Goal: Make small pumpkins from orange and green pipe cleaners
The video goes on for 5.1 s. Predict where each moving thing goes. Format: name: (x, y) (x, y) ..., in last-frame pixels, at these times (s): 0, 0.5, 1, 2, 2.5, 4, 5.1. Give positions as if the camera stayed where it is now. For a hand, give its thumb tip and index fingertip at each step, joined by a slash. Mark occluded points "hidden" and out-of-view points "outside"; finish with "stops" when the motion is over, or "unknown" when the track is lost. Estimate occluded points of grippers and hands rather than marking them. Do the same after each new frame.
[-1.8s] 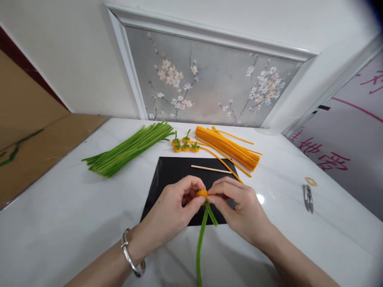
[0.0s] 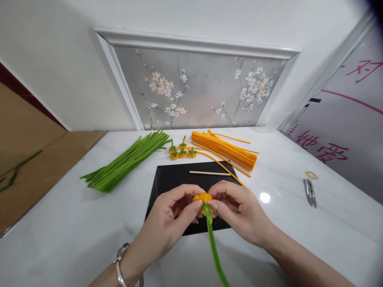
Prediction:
left hand: (205, 203)/(209, 197) (203, 198)/(205, 196) (202, 196)/(208, 201) (202, 205)/(209, 199) (202, 203)/(206, 203) (206, 202)/(208, 206) (205, 202)/(206, 194)
right hand: (210, 202)/(209, 206) (208, 203)/(208, 206) (209, 204)/(208, 206) (210, 204)/(209, 207) (211, 203)/(211, 208) (209, 201)/(204, 206) (216, 191)/(205, 186)

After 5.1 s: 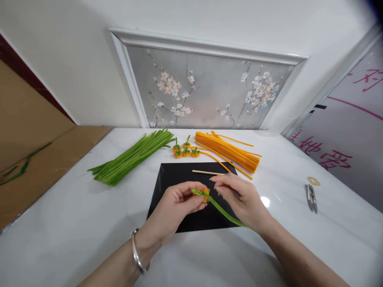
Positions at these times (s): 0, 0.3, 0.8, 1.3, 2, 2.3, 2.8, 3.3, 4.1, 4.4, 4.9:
orange pipe-cleaner pumpkin with green stem: (204, 195) (200, 192) (199, 190) (198, 189) (201, 192) (203, 191) (203, 195) (205, 193) (206, 194) (207, 195) (209, 200)
left hand: (208, 198)/(209, 192) (205, 196)/(206, 186) (204, 192)/(205, 184) (202, 192)/(204, 187) (201, 198)/(208, 188) (206, 197)/(208, 188) (200, 190)/(206, 187) (199, 196)/(206, 195) (206, 205)/(211, 194) (207, 204)/(212, 199) (210, 202)/(215, 201)
right hand: (219, 189)/(208, 183) (212, 203)/(202, 199) (211, 206)/(201, 206) (208, 207)/(208, 204) (214, 195)/(210, 198) (217, 196)/(210, 198) (216, 193)/(213, 198) (207, 204)/(211, 202) (208, 199)/(213, 196) (208, 200)/(215, 200) (219, 198)/(210, 198)

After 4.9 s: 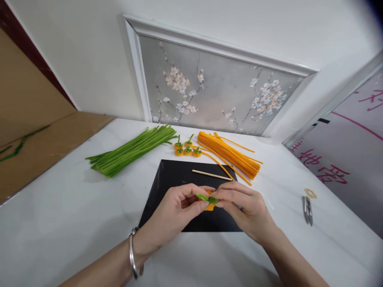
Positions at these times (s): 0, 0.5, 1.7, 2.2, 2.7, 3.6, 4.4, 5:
orange pipe-cleaner pumpkin with green stem: (210, 201) (210, 201) (204, 196) (205, 194) (204, 193) (205, 196) (206, 191) (208, 197)
left hand: (211, 204)/(216, 203) (212, 206)/(217, 204) (209, 199)/(209, 190) (206, 198)/(208, 187) (209, 197)/(206, 184) (210, 196)/(208, 181) (201, 194)/(211, 187) (207, 193)/(208, 195)
right hand: (220, 200)/(211, 200) (216, 203)/(212, 203) (215, 196)/(211, 201) (217, 197)/(210, 201) (218, 194)/(212, 195) (220, 187)/(221, 200) (204, 202)/(209, 191) (206, 206)/(208, 196)

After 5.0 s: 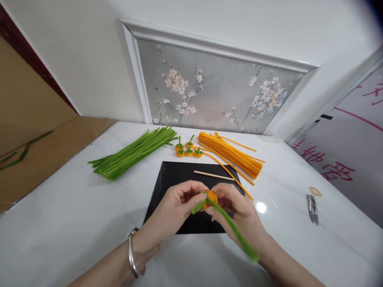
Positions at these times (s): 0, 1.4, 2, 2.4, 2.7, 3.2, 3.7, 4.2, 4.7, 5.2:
left hand: (209, 195)/(210, 196) (201, 192)/(204, 198) (198, 191)/(201, 196) (201, 197)/(206, 202) (201, 193)/(203, 198) (207, 195)/(207, 197) (204, 200)/(211, 205) (203, 197)/(208, 201) (202, 195)/(206, 196) (202, 198)/(209, 199)
right hand: (209, 208)/(210, 198) (209, 200)/(209, 213) (215, 201)/(206, 198) (209, 195)/(208, 205) (213, 194)/(211, 192) (221, 200)/(209, 207) (220, 203)/(208, 203) (216, 197)/(216, 193) (218, 197)/(212, 200) (217, 195)/(216, 202)

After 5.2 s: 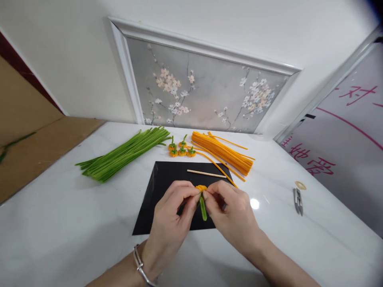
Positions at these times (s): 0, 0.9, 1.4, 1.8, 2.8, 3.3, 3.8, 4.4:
left hand: (194, 196)/(200, 197) (206, 200)/(208, 185) (201, 201)/(205, 192) (200, 194)/(199, 178) (198, 185)/(198, 182) (200, 191)/(201, 185) (199, 193)/(202, 192) (198, 190)/(200, 190)
right hand: (208, 192)/(207, 200) (213, 192)/(212, 197) (212, 198)/(208, 204) (211, 190)/(211, 190) (207, 203)/(205, 199) (212, 193)/(209, 195) (208, 202)/(210, 208) (210, 203)/(197, 206)

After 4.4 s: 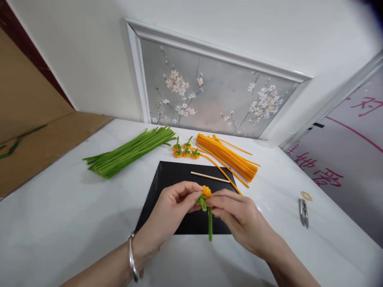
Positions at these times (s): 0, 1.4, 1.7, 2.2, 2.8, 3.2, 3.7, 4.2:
orange pipe-cleaner pumpkin with green stem: (205, 195) (207, 198) (208, 199) (208, 200) (204, 218) (204, 194) (207, 198) (209, 208)
left hand: (204, 193)/(205, 193) (207, 199)/(209, 197) (204, 199)/(207, 199) (206, 201)/(208, 203) (210, 208)/(208, 214) (198, 196)/(205, 199) (201, 200)/(209, 203) (209, 208)/(210, 211)
right hand: (215, 207)/(202, 209) (216, 205)/(206, 202) (216, 205)/(209, 204) (214, 209)/(210, 212) (213, 221)/(204, 224) (216, 195)/(217, 208) (212, 203)/(209, 212) (217, 205)/(209, 211)

